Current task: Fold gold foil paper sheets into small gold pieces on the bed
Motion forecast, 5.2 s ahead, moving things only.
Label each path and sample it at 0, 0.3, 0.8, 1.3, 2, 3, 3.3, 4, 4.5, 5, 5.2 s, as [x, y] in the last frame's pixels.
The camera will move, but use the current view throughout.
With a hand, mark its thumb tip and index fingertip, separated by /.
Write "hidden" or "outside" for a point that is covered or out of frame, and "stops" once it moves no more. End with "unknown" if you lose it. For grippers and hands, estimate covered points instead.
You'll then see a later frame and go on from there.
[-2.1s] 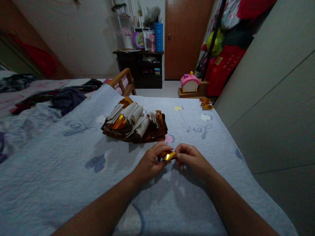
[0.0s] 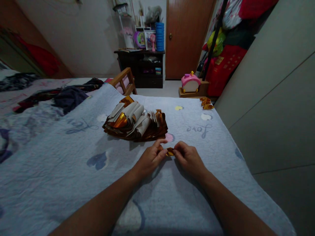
left hand: [166, 150]/[168, 143] [165, 151]/[165, 153] [168, 150]/[168, 154] [166, 151]/[168, 153] [165, 152]/[167, 154] [167, 149]/[172, 150] stops

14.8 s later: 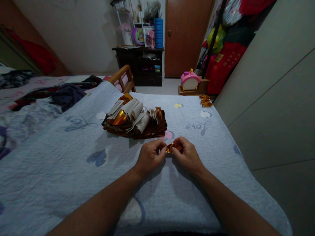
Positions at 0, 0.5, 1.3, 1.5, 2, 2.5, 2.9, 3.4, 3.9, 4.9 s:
small folded gold foil piece: [171, 149] [170, 149] [171, 145] [170, 143] [191, 132] [210, 111] [210, 109] stops
left hand: [165, 148]/[167, 150] [163, 146]/[165, 148] [165, 142]/[167, 144] [165, 142]/[167, 143] [165, 146]/[166, 143] [165, 146]/[166, 145] [165, 147]/[166, 146] [165, 147]/[166, 148] stops
right hand: [174, 148]/[173, 148] [175, 146]/[174, 148] [178, 144]/[178, 146] [178, 142]/[178, 144] [199, 132]/[197, 132] [215, 114]/[215, 114] [217, 112]/[215, 111] [217, 112]/[216, 109] [206, 114]/[206, 113] [198, 119]/[200, 115]

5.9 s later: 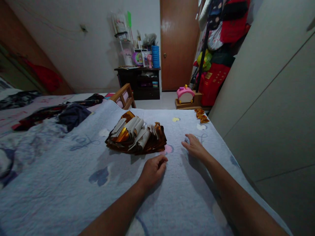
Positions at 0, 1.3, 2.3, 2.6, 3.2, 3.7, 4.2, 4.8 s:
left hand: [165, 164]/[168, 164] [137, 141]/[132, 133] [147, 148]/[140, 130] [147, 143]/[140, 129] [141, 136]/[141, 130] [137, 134]/[137, 133] [141, 129]/[138, 129] [137, 129]/[139, 133]
right hand: [183, 142]/[185, 135] [178, 151]/[179, 144] stops

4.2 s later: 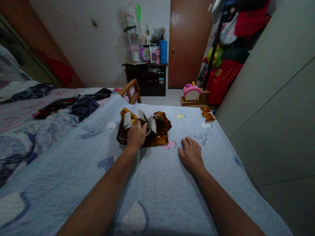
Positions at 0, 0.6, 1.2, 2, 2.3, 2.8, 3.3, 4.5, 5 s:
gold foil sheet with white back: hidden [137, 121] [138, 121] [135, 120] [135, 120] [136, 124] [154, 134] [169, 156] [167, 158]
left hand: [145, 124]/[143, 123] [142, 123]/[143, 127] [146, 123]/[145, 121] [140, 123]/[138, 118] [140, 123]/[135, 118] [142, 122]/[141, 123] [159, 142]/[160, 144] [164, 156]/[163, 162] [158, 153]/[160, 146]
right hand: [180, 148]/[181, 141] [181, 148]/[181, 141] [180, 148]/[181, 141] [180, 148]/[181, 141] [180, 148]/[181, 141] [180, 148]/[181, 141] [180, 148]/[181, 140] [176, 161]/[172, 162] [173, 157]/[172, 164]

